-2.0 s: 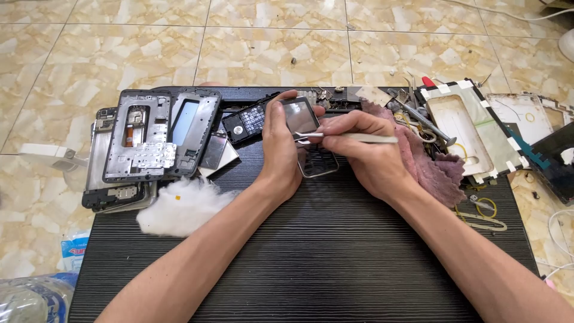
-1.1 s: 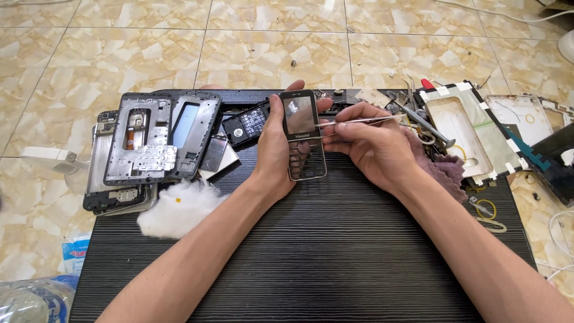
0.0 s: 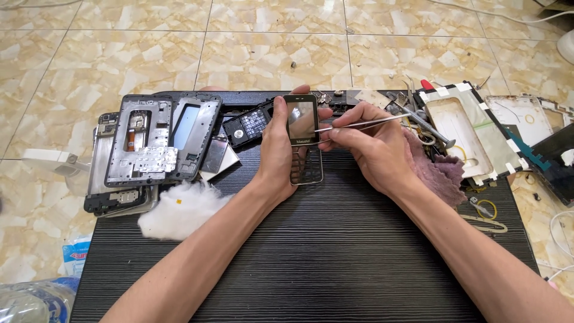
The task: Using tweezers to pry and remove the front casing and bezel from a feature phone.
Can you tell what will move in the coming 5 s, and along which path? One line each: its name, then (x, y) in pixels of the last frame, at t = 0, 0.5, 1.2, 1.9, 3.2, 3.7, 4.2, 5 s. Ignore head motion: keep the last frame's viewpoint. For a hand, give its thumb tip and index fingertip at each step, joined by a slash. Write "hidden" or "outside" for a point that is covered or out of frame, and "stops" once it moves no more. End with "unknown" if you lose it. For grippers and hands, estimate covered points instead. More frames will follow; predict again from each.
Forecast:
metal tweezers: (362, 123) (363, 126) (362, 124) (360, 126) (354, 130) (351, 131) (354, 130) (360, 118)
left hand: (276, 97)/(307, 85) (272, 99)/(302, 86) (270, 96)/(303, 84) (271, 98)/(305, 86) (278, 97)/(310, 88) (277, 95)/(310, 86) (273, 97)/(307, 86) (258, 85)/(306, 79)
right hand: (331, 132)/(336, 125) (326, 133)/(335, 126) (334, 130)/(341, 124) (327, 134)/(337, 127) (316, 139)/(327, 133) (316, 141)/(326, 134) (318, 138)/(328, 132) (336, 120)/(344, 112)

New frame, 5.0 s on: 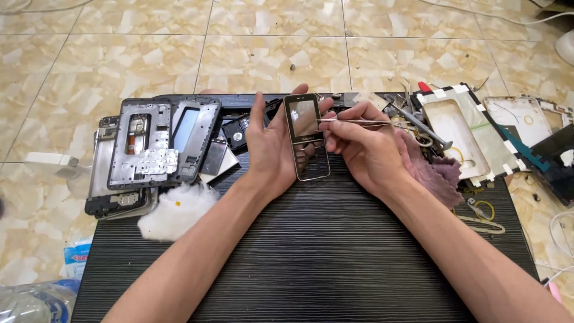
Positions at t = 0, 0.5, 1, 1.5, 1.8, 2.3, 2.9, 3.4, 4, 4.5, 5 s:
black feature phone front casing: (307, 138) (309, 137) (306, 135) (306, 134) (306, 132) (304, 135) (301, 136) (300, 126) (306, 123) (305, 124) (301, 124)
metal tweezers: (357, 121) (357, 121) (360, 120) (364, 118) (366, 117) (371, 120) (367, 120) stops
left hand: (255, 90)/(303, 82) (274, 97)/(305, 84) (272, 97)/(297, 84) (268, 97)/(294, 84) (271, 98)/(292, 85) (293, 103)/(299, 122) (294, 104)/(302, 127) (286, 102)/(297, 114) (318, 129)/(295, 106) (317, 128)/(292, 105) (328, 128)/(294, 103)

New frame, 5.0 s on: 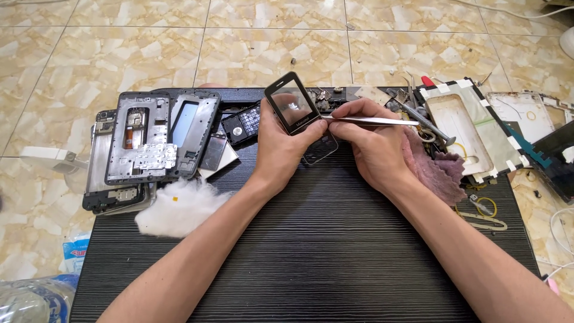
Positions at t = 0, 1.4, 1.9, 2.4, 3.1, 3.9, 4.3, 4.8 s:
black feature phone front casing: (302, 120) (304, 117) (308, 114) (329, 121) (329, 141) (329, 140) (325, 133) (318, 128)
metal tweezers: (370, 120) (371, 120) (369, 108) (393, 104) (381, 109) (382, 109) (386, 103) (401, 112)
left hand: (330, 124)/(295, 99) (323, 129)/(298, 107) (308, 109)/(303, 118) (316, 119)/(306, 93) (335, 134)/(328, 132) (337, 127)/(328, 130) (323, 117)/(322, 124) (318, 114)/(323, 109)
right hand: (328, 127)/(336, 112) (328, 128)/(337, 111) (353, 93)/(348, 94) (354, 102)/(367, 86) (333, 117)/(337, 112) (335, 114)/(344, 111) (350, 101)/(352, 90) (362, 91)/(378, 94)

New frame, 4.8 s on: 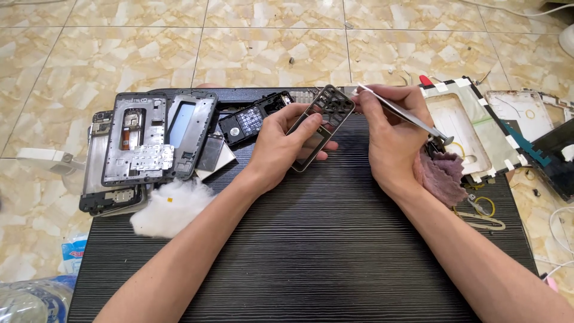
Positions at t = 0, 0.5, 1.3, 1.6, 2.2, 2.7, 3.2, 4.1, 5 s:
metal tweezers: (401, 112) (382, 119) (370, 123) (369, 123) (361, 128) (371, 114) (371, 120) (380, 119) (385, 107)
left hand: (318, 115)/(322, 110) (322, 127)/(328, 109) (325, 131)/(328, 110) (325, 130)/(328, 108) (320, 130)/(323, 109) (322, 127)/(325, 107) (321, 125)/(326, 106) (321, 126)/(325, 112) (323, 119)/(325, 111)
right hand: (362, 91)/(377, 94) (345, 97)/(346, 102) (333, 108)/(347, 119) (334, 108)/(346, 119) (323, 117)/(338, 120) (337, 106)/(348, 115) (334, 104)/(345, 118) (348, 98)/(349, 105) (362, 85)/(366, 99)

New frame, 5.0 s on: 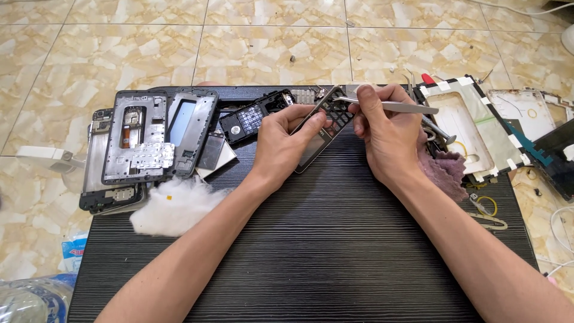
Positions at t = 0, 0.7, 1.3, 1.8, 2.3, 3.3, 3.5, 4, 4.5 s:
metal tweezers: (387, 105) (373, 118) (378, 118) (378, 119) (376, 119) (372, 118) (372, 118) (377, 120) (377, 121)
left hand: (324, 117)/(326, 110) (326, 119)/(326, 111) (326, 121)/(323, 113) (325, 119)/(324, 113) (330, 126)/(326, 120) (326, 133)/(324, 121) (326, 133)/(324, 121) (330, 127)/(324, 121) (330, 128)/(324, 120)
right hand: (364, 83)/(368, 97) (341, 103)/(349, 93) (340, 102)/(353, 102) (340, 105)/(354, 102) (332, 110)/(357, 106) (329, 115)/(352, 102) (332, 113)/(353, 102) stops

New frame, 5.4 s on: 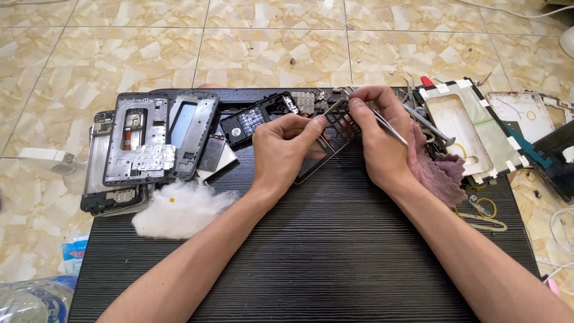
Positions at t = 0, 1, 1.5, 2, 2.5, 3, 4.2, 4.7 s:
black feature phone front casing: (325, 142) (324, 141) (324, 141) (318, 135) (343, 151) (333, 159) (325, 158) (329, 156)
metal tweezers: (380, 119) (377, 119) (380, 118) (381, 118) (392, 114) (371, 117) stops
left hand: (321, 122)/(321, 125) (321, 122)/(321, 124) (322, 121)/(321, 123) (314, 114)/(314, 120) (327, 124)/(330, 140) (317, 120)/(322, 118) (311, 114)/(315, 116) (313, 118)/(323, 120)
right hand: (353, 100)/(355, 99) (347, 103)/(348, 112) (346, 104)/(348, 111) (348, 103)/(347, 106) (360, 99)/(358, 102) (338, 108)/(338, 106) (334, 121)/(333, 113) (336, 118)/(335, 111)

